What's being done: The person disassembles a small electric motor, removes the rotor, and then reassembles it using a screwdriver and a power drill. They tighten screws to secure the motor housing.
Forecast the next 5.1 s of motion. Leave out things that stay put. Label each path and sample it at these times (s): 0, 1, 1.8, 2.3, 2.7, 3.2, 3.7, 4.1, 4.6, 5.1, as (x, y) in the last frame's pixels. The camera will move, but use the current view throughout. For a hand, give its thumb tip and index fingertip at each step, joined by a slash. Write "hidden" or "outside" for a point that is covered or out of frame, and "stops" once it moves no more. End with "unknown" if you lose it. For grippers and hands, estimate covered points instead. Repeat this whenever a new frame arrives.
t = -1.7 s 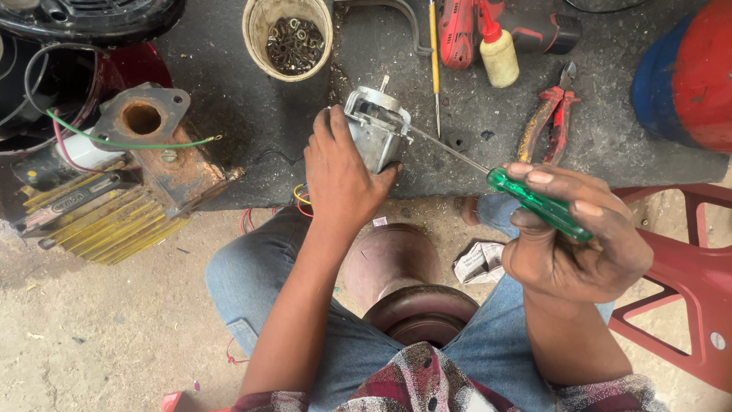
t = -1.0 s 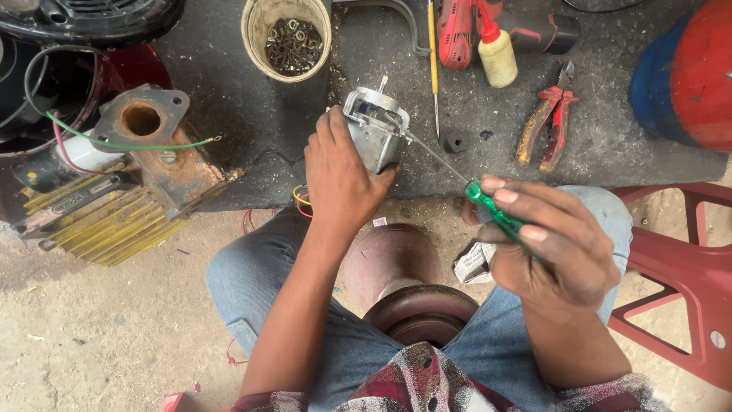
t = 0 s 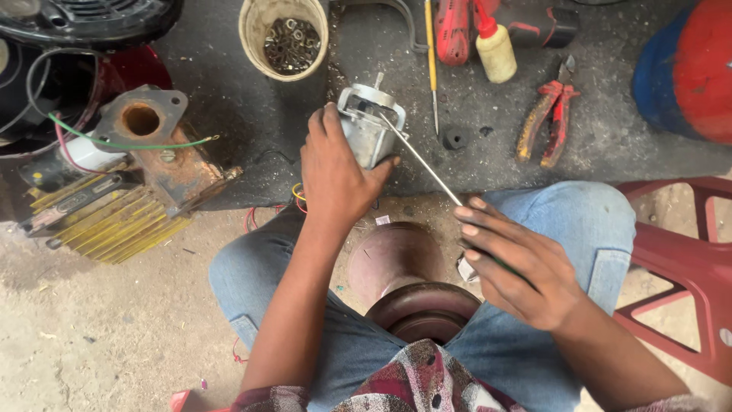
green-handled long screwdriver: (453, 198) (426, 97) (424, 66) stops
motor core with rotor and coloured wires: (371, 118) (380, 113) (350, 132) (332, 144) (327, 144) (340, 146) (377, 152) (374, 135) (377, 133) (369, 127)
silver metal motor housing: (367, 133) (367, 126) (390, 161) (351, 166) (320, 170) (325, 168) (366, 182) (377, 158) (375, 156) (371, 149)
left hand: (392, 161)/(328, 103) (382, 172)/(327, 85) (366, 182)/(374, 124) (377, 181)/(380, 148) (382, 166)/(374, 147) (388, 165)/(383, 144) (397, 204)/(318, 113) (409, 185)/(350, 112) (411, 180)/(355, 112) (399, 174)/(354, 107)
right hand: (475, 249)/(476, 248) (475, 148)/(507, 104) (403, 136)/(388, 125) (392, 162)/(360, 169) (382, 163)/(355, 168) (386, 152)/(351, 146) (380, 135)/(350, 143) (417, 129)/(380, 135) (415, 132)/(380, 142) (501, 118)/(562, 103)

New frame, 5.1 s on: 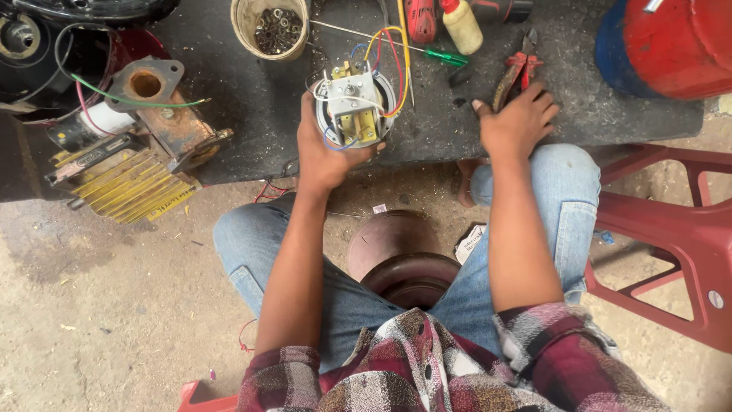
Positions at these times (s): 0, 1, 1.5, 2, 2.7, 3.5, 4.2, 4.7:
red-handled cutting pliers: (520, 71) (457, 120) (493, 108) (491, 97) stops
motor core with rotor and coloured wires: (351, 103) (356, 113) (360, 108) (361, 107) (332, 98) (288, 75) (297, 99) (297, 101)
silver metal motor housing: (355, 124) (355, 133) (359, 128) (361, 131) (372, 129) (384, 105) (370, 93) (370, 93)
left hand: (382, 146)/(337, 85) (378, 157)/(336, 89) (380, 156)/(345, 87) (395, 141)/(326, 97) (361, 111)/(315, 69) (231, 103)/(229, 72) (239, 128)/(239, 88) (238, 127)/(240, 88)
right hand: (483, 99)/(539, 81) (429, 165)/(422, 155) (458, 127)/(501, 102) (381, 175)/(404, 117) (368, 173)/(403, 113) (391, 147)/(434, 85) (399, 144)/(415, 104) (365, 134)/(371, 112)

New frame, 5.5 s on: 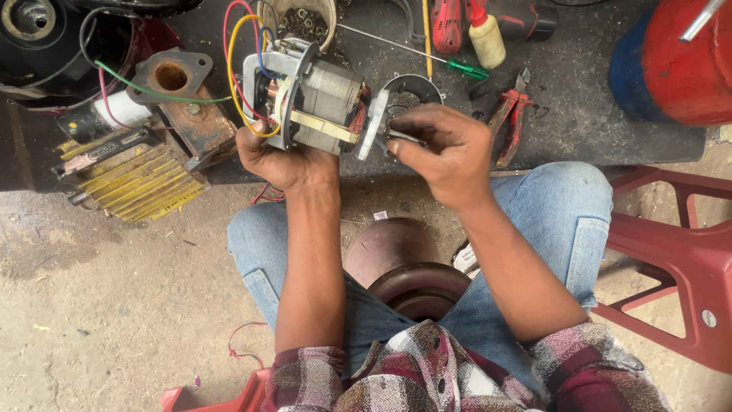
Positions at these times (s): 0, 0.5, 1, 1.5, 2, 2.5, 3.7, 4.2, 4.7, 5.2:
motor core with rotor and coloured wires: (317, 103) (319, 105) (328, 108) (324, 105) (317, 109) (315, 109) (297, 107) (301, 103) (313, 96) (314, 94)
silver metal motor housing: (409, 101) (409, 101) (409, 101) (409, 101) (409, 101) (409, 101) (409, 101) (398, 115) (418, 104) (415, 111)
left hand: (259, 124)/(262, 84) (261, 126)/(265, 91) (267, 131)/(276, 104) (260, 130)/(267, 111) (255, 133)/(259, 94) (251, 132)/(256, 110) (231, 129)/(237, 100) (240, 128)/(243, 110) (254, 123)/(260, 94) (265, 120)/(267, 81)
right hand: (395, 143)/(397, 126) (396, 137)/(394, 125) (408, 131)/(402, 124) (403, 134)/(398, 125) (396, 136)/(393, 129) (392, 150)/(393, 131) (459, 128)/(463, 128) (440, 106)/(423, 111) (419, 136)/(439, 105) (392, 148)/(448, 118)

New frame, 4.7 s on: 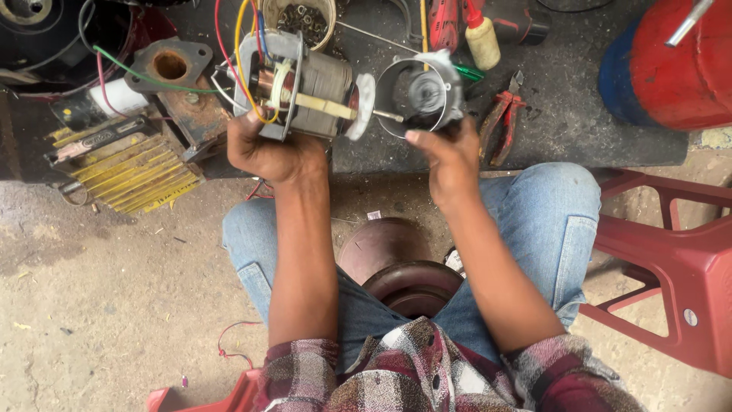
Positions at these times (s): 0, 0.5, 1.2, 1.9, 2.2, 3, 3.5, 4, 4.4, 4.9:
motor core with rotor and coloured wires: (311, 92) (312, 90) (308, 89) (305, 86) (302, 82) (310, 81) (314, 74) (325, 59) (333, 57) (332, 57)
silver metal motor housing: (420, 95) (426, 90) (375, 104) (371, 107) (362, 105) (357, 108) (364, 98) (371, 82) stops
left hand: (251, 117)/(258, 88) (263, 114)/(265, 75) (264, 111)/(277, 76) (265, 109)/(280, 75) (264, 102)/(285, 67) (264, 100)/(288, 65) (262, 98)/(286, 66) (271, 90)/(299, 59) (289, 85)/(312, 59) (304, 87)/(318, 59)
right hand: (415, 134)/(434, 105) (389, 145)/(444, 117) (398, 161)/(406, 154) (382, 171)/(440, 78) (371, 162)/(433, 71) (406, 134)/(448, 76) (434, 113)/(456, 74) (457, 87)/(455, 57) (448, 94)/(454, 71) (449, 89)/(454, 74)

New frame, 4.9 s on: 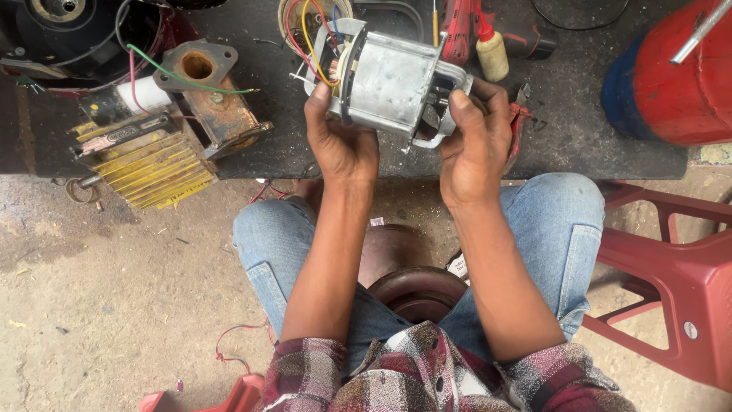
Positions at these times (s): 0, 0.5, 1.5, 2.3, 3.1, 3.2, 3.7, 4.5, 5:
red-handled cutting pliers: (517, 118) (517, 118) (517, 118) (517, 118) (516, 121) (518, 128) (617, 129) (455, 118) (581, 116)
motor core with rotor and coloured wires: (347, 64) (342, 71) (359, 73) (362, 72) (350, 74) (348, 73) (350, 65) (341, 62) (344, 64)
silver metal motor housing: (400, 86) (399, 88) (411, 97) (410, 100) (396, 93) (395, 89) (402, 69) stops
left hand: (320, 92)/(332, 66) (317, 92)/(332, 70) (333, 86)/(350, 68) (342, 84)/(359, 68) (333, 92)/(360, 70) (331, 91)/(358, 69) (337, 81)/(358, 61) (333, 78)/(352, 55) (335, 80)/(352, 60)
right hand: (462, 98)/(466, 84) (447, 104)/(463, 73) (408, 148)/(456, 74) (402, 158)/(456, 73) (490, 144)/(512, 133) (518, 140)/(514, 127) (499, 127)/(570, 98) (479, 134)/(492, 106) (499, 120)/(540, 99)

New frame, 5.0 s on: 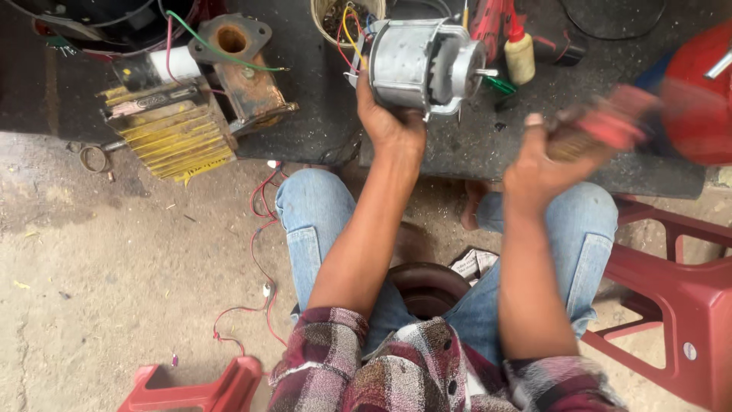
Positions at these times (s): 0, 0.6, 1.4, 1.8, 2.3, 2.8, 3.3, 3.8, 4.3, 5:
red-handled cutting pliers: (606, 124) (505, 118) (499, 92) (480, 108) (536, 130) (557, 123) stops
motor core with rotor and coloured wires: (368, 55) (368, 54) (359, 52) (362, 56) (364, 57) (377, 51) (392, 52) (407, 54) (415, 66) (381, 113)
silver metal motor housing: (420, 64) (422, 66) (400, 74) (404, 73) (413, 76) (424, 83) (437, 88) (448, 93) (453, 110) (413, 171)
left hand: (358, 70)/(376, 52) (359, 63)/(375, 43) (346, 67)/(373, 45) (346, 65)/(372, 42) (347, 67)/(371, 46) (351, 63)/(369, 45) (361, 66)/(385, 47) (375, 65)/(393, 32) (380, 77)/(400, 38) (333, 119)/(401, 74)
right hand: (520, 124)/(563, 106) (484, 133)/(513, 110) (496, 114)/(529, 83) (481, 136)/(517, 96) (499, 144)/(527, 130) (481, 135)/(512, 79) (449, 130)/(479, 72) (458, 131)/(498, 77) (438, 152)/(499, 98) (444, 216)/(446, 210)

